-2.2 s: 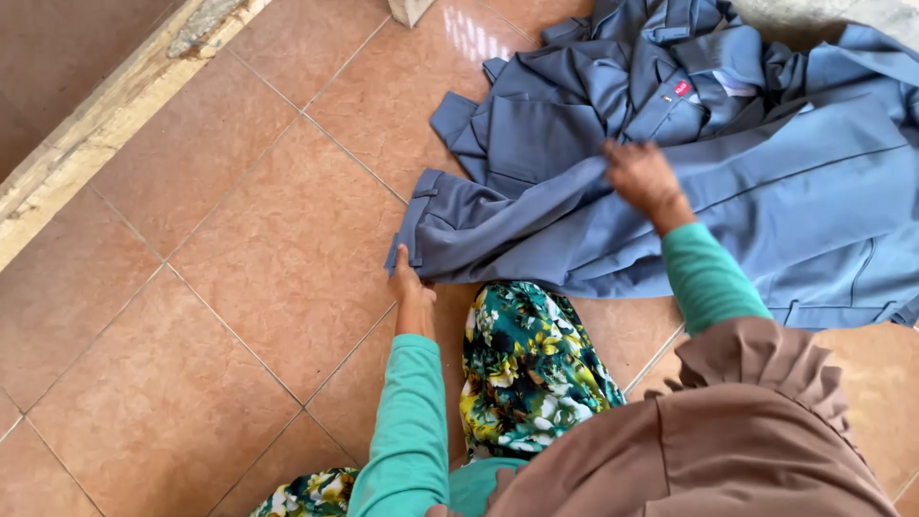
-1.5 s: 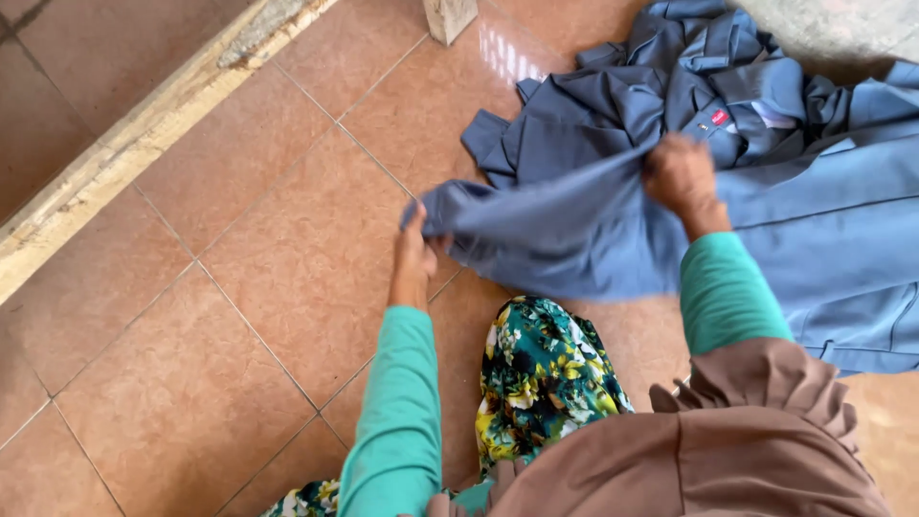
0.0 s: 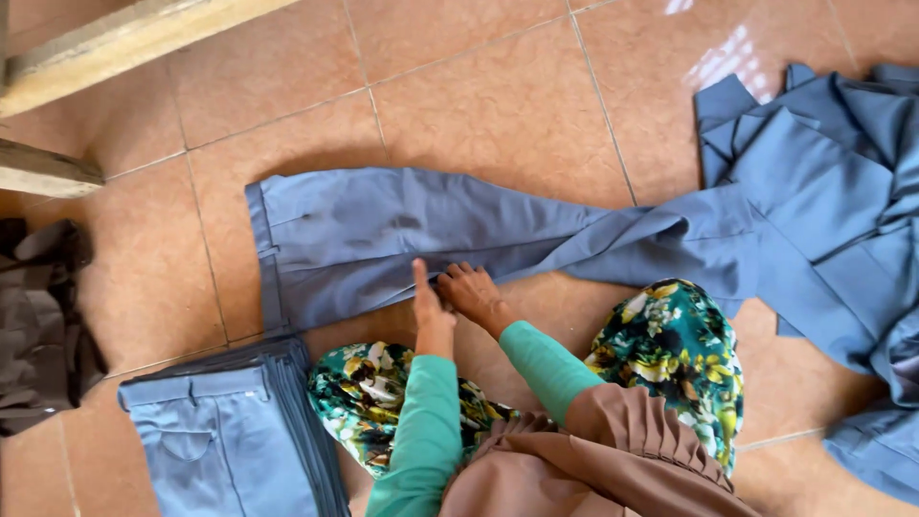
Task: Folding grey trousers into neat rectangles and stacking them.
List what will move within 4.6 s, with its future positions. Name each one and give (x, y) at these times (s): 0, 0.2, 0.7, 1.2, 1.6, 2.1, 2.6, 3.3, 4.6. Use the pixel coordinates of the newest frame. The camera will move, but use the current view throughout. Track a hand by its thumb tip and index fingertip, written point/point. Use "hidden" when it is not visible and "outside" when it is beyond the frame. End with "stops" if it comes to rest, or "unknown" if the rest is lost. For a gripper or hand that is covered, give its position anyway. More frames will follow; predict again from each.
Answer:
grey-blue trousers: (495, 233) (495, 234) (473, 233) (471, 218) (446, 191) (452, 238) (448, 235) (456, 231) (463, 221)
left hand: (410, 262)/(418, 293) (433, 264)/(435, 277) (362, 251)/(375, 261) (379, 195)/(389, 209) (296, 223)/(310, 245) (330, 282)/(314, 307) (465, 246)/(456, 218) (470, 244)/(463, 219) (514, 213)/(510, 183)
right hand: (444, 285)/(447, 284) (475, 282)/(469, 280) (602, 253)/(605, 256) (666, 216)/(668, 221) (652, 227)/(634, 215) (631, 265)/(616, 258) (617, 214)/(642, 207) (642, 210)/(657, 212) (586, 192)/(597, 165)

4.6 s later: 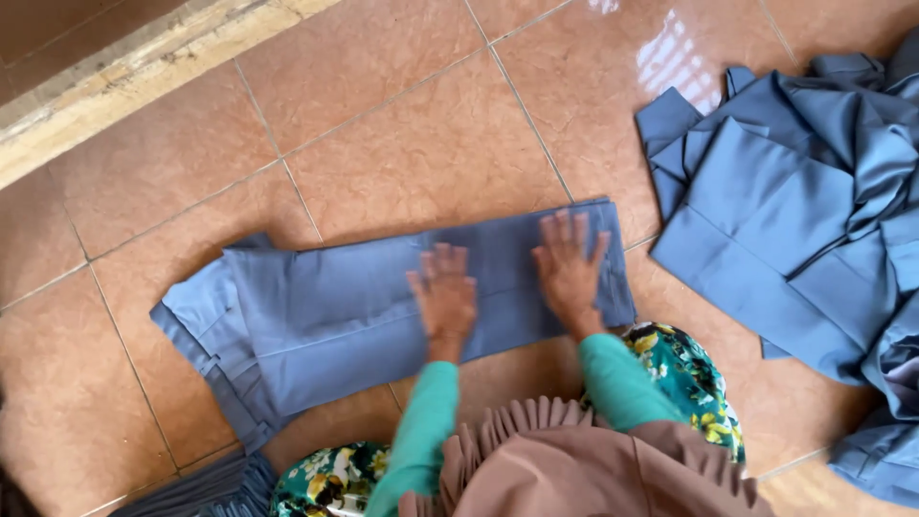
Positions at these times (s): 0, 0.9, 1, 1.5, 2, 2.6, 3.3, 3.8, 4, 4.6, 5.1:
grey-blue trousers: (409, 302) (401, 299) (413, 297) (484, 284) (441, 277) (432, 295) (436, 282) (474, 306) (495, 327) (462, 324) (451, 338)
left hand: (465, 278)/(454, 248) (461, 308)/(435, 286) (482, 302)/(458, 279) (627, 250)/(621, 235) (479, 278)/(456, 275) (490, 272)/(475, 245) (473, 280)/(452, 254) (541, 384)/(509, 332) (555, 367)/(561, 333) (409, 366)/(400, 357) (426, 385)/(402, 359)
right hand: (535, 250)/(541, 220) (588, 255)/(607, 237) (620, 238)/(633, 213) (632, 226)/(650, 177) (487, 293)/(493, 257) (547, 237)/(551, 208) (600, 230)/(611, 207) (619, 301)/(637, 251) (544, 356)/(570, 278) (517, 369)/(518, 330) (524, 353)/(515, 326)

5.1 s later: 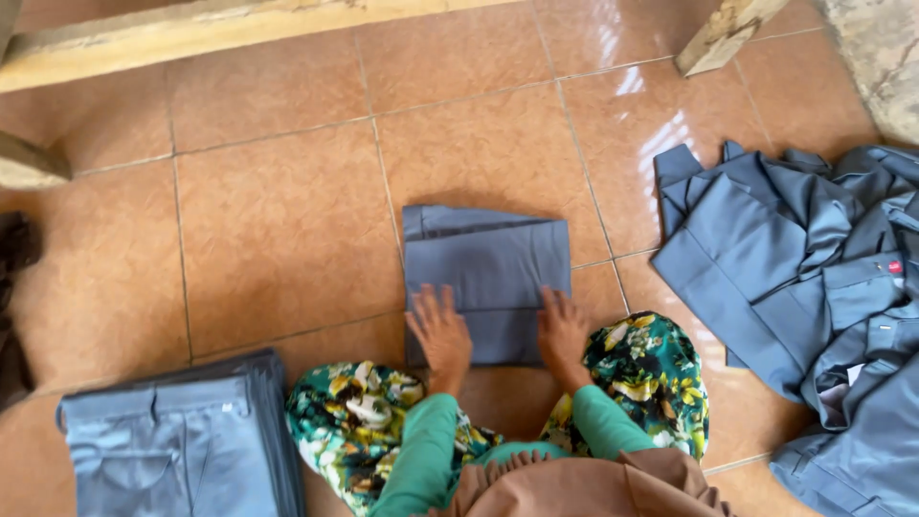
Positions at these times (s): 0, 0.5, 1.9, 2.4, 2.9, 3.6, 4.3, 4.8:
grey-blue trousers: (487, 287) (487, 282) (493, 292) (429, 335) (479, 275) stops
left hand: (456, 323)/(445, 291) (463, 279)/(451, 252) (443, 327)/(411, 322) (429, 334)/(384, 333) (495, 341)/(506, 372) (432, 321)/(398, 311) (453, 277)/(435, 252) (438, 257)/(420, 232)
right hand: (542, 316)/(542, 289) (527, 276)/(536, 251) (509, 385)/(518, 318) (504, 376)/(495, 351) (527, 331)/(535, 323) (560, 317)/(570, 298) (512, 282)/(527, 253) (510, 258)/(519, 231)

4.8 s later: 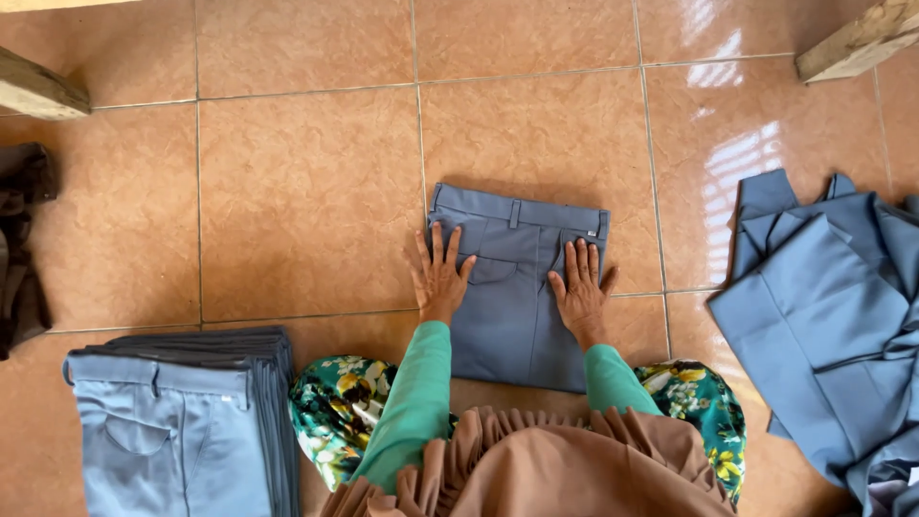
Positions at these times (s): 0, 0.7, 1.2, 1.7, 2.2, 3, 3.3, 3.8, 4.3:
grey-blue trousers: (517, 287) (506, 301) (451, 351) outside (160, 516) outside outside (175, 514) (175, 514)
left hand: (472, 258)/(457, 228) (515, 364)/(497, 368) (403, 394)/(393, 360) outside outside (195, 462)/(156, 451) (211, 450)/(173, 437) (324, 381)/(296, 357) (506, 327)/(498, 295)
right hand: (553, 272)/(569, 243) (554, 351)/(568, 333) (556, 264)/(559, 253) (199, 387)/(213, 339) (245, 411)/(248, 369) (220, 442)/(183, 419) (224, 440)/(188, 417) (343, 363)/(332, 330) (522, 322)/(539, 288)

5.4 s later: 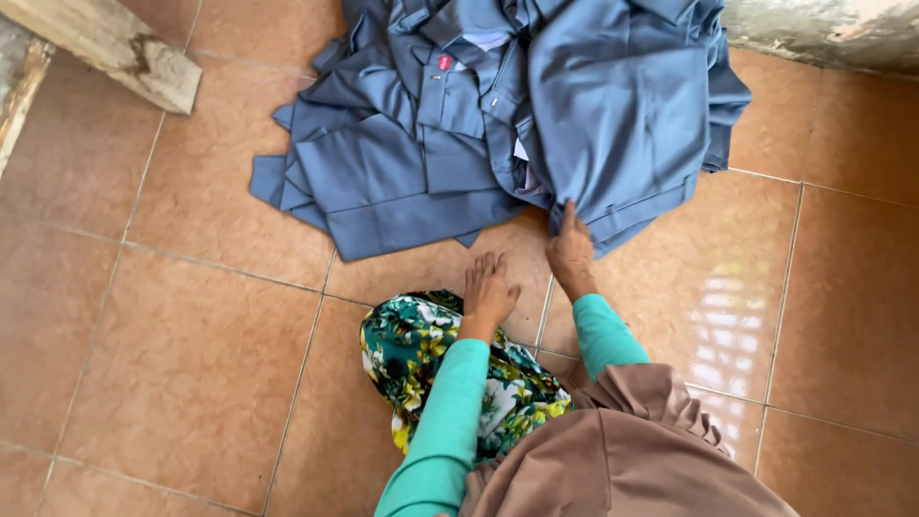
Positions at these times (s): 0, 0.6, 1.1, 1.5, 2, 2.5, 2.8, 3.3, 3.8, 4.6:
grey-blue trousers: (625, 115) (535, 132) (498, 142) (481, 144) (455, 166) (471, 179) (418, 206) (301, 318) (268, 409) (229, 502)
left hand: (518, 285)/(504, 252) (402, 233)/(407, 249) (363, 259)/(375, 269) (373, 245)/(369, 267) (340, 263)/(326, 268) (336, 270)/(331, 283) (260, 355)/(256, 364) outside outside (300, 475)/(336, 466)
right hand: (555, 237)/(571, 200) (373, 159)/(380, 100) (387, 183)/(386, 177) (354, 206)/(347, 192) (336, 261)/(323, 234) (389, 283)/(364, 267) (397, 286)/(370, 279) (312, 408)/(281, 410) (338, 456)/(317, 442) (333, 320)/(326, 323)

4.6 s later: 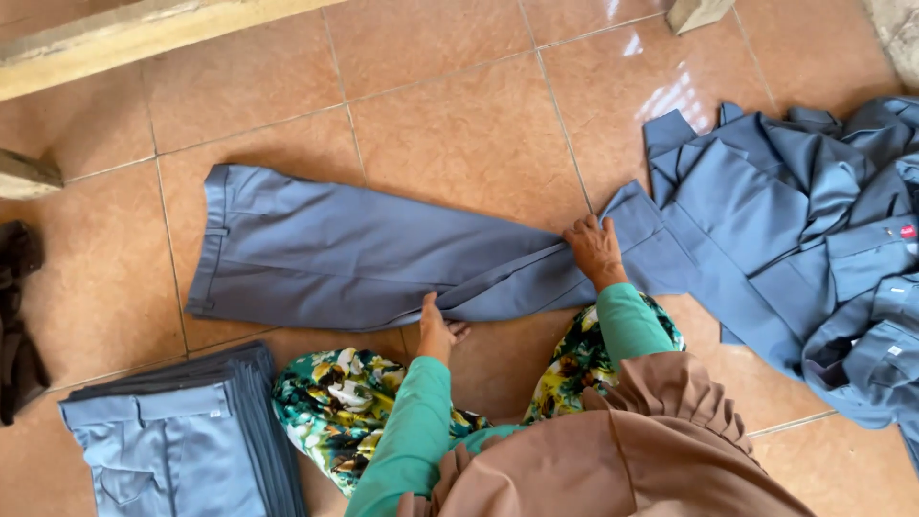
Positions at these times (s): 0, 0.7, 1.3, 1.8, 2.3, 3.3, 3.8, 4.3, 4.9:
grey-blue trousers: (438, 258) (418, 220) (390, 258) (416, 252) (414, 252) (417, 250) (418, 252) (410, 253) (512, 243)
left hand: (431, 290)/(438, 313) (303, 265)/(314, 257) (353, 301)/(347, 320) (430, 286)/(426, 303) (388, 242)/(370, 224) (452, 266)/(442, 240) (487, 239)/(480, 212) (465, 282)/(449, 256) (550, 322)/(552, 295)
right hand: (579, 244)/(571, 240) (586, 253)/(571, 251) (532, 261)/(551, 251) (594, 254)/(602, 245) (606, 237)/(610, 234) (579, 241)/(601, 222) (542, 234)/(550, 210) (587, 270)/(611, 262) (715, 221)/(736, 179)

